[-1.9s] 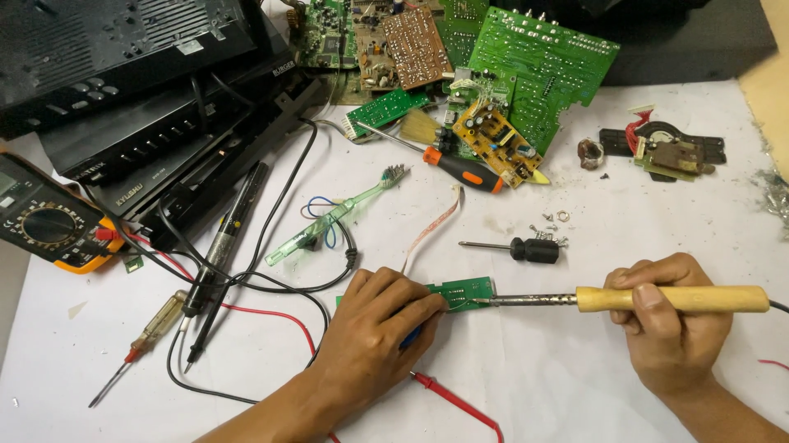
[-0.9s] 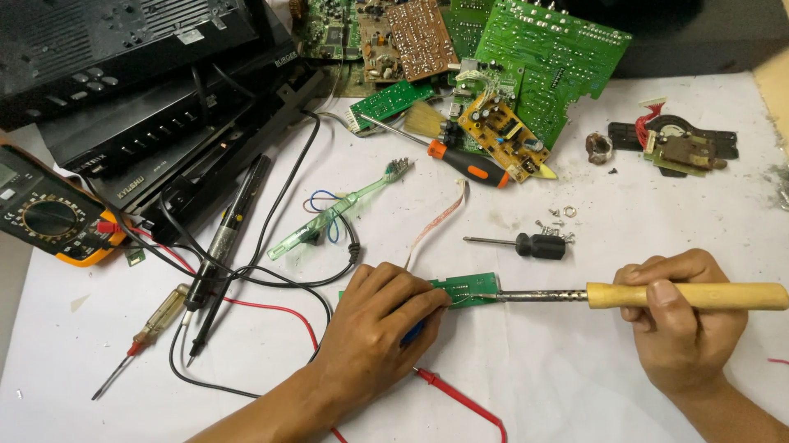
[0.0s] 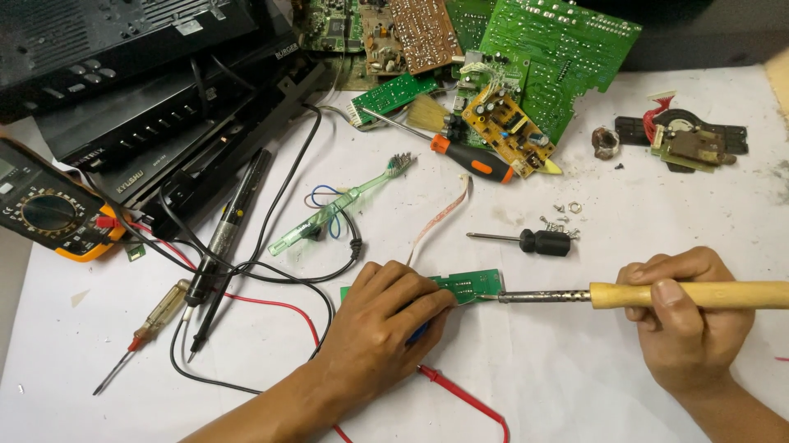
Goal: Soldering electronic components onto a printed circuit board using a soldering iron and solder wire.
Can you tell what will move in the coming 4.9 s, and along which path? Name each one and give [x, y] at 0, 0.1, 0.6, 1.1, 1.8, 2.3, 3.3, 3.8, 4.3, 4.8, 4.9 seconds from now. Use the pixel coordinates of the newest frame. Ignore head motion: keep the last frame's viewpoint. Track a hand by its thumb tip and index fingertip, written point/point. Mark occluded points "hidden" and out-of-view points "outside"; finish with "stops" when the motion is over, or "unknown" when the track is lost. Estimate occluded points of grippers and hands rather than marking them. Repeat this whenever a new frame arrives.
right hand: [660, 280]/[644, 287] [660, 281]/[644, 287] [659, 281]/[642, 287] [661, 279]/[647, 285] [661, 280]/[646, 286] [660, 279]/[644, 286] [674, 276]/[656, 283] stops

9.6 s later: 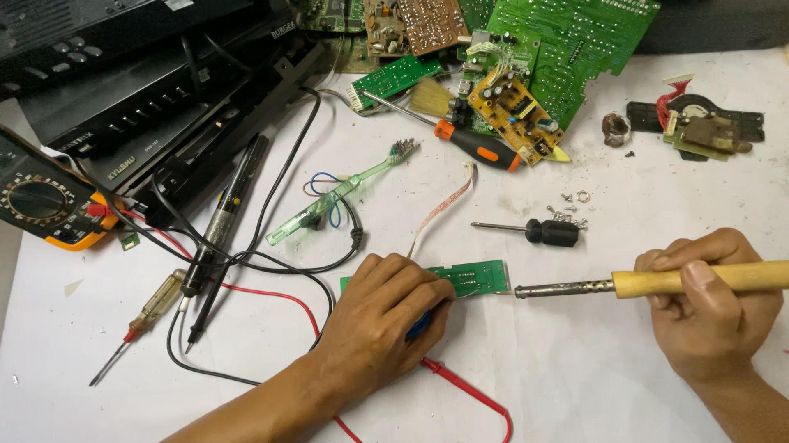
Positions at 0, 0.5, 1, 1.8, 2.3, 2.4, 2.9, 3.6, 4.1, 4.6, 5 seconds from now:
soldering iron with wooden handle: [650, 283] [694, 275] [739, 267] [690, 274] outside [775, 185] [756, 178] [754, 179] [785, 198] [660, 271] [644, 284]
left hand: [450, 296]/[450, 292] [450, 299]/[451, 294] [451, 302]/[451, 297] [445, 304]/[452, 304] [443, 309]/[451, 308] [443, 307]/[449, 308] [444, 303]/[448, 305] [444, 304]/[448, 309] [442, 302]/[449, 303] [452, 297]/[457, 294] [448, 297]/[456, 294]

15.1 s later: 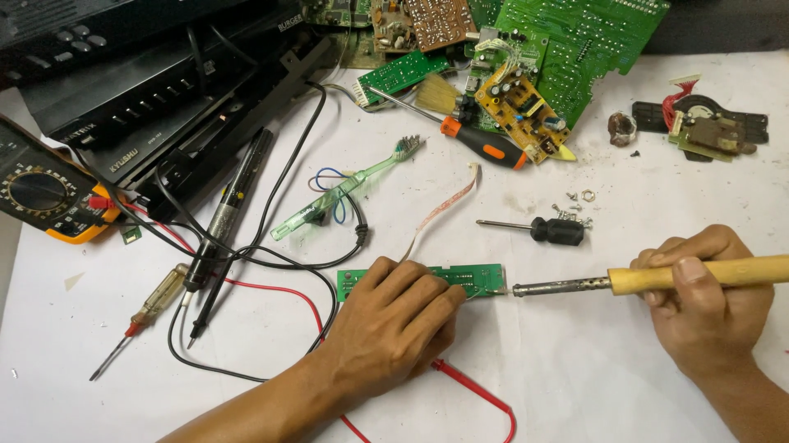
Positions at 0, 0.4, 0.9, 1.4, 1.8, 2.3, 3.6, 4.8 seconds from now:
soldering iron with wooden handle: [646, 279] [643, 279] [643, 279] [645, 278] [664, 272] hidden [647, 288] [648, 283]
blue spool of solder wire: [434, 329] [435, 329] [434, 329] [433, 328] [431, 328] [428, 332] [446, 340] [443, 340]
left hand: [452, 295]/[455, 295] [453, 295]/[456, 294] [452, 295]/[455, 295] [449, 293]/[452, 295] [449, 294]/[453, 294] [442, 301]/[450, 301] [457, 328]/[465, 328] [452, 323]/[459, 329]
right hand: [681, 260]/[670, 269] [677, 258]/[669, 268] [679, 256]/[669, 269] [678, 256]/[668, 266] [719, 251]/[702, 260] unknown

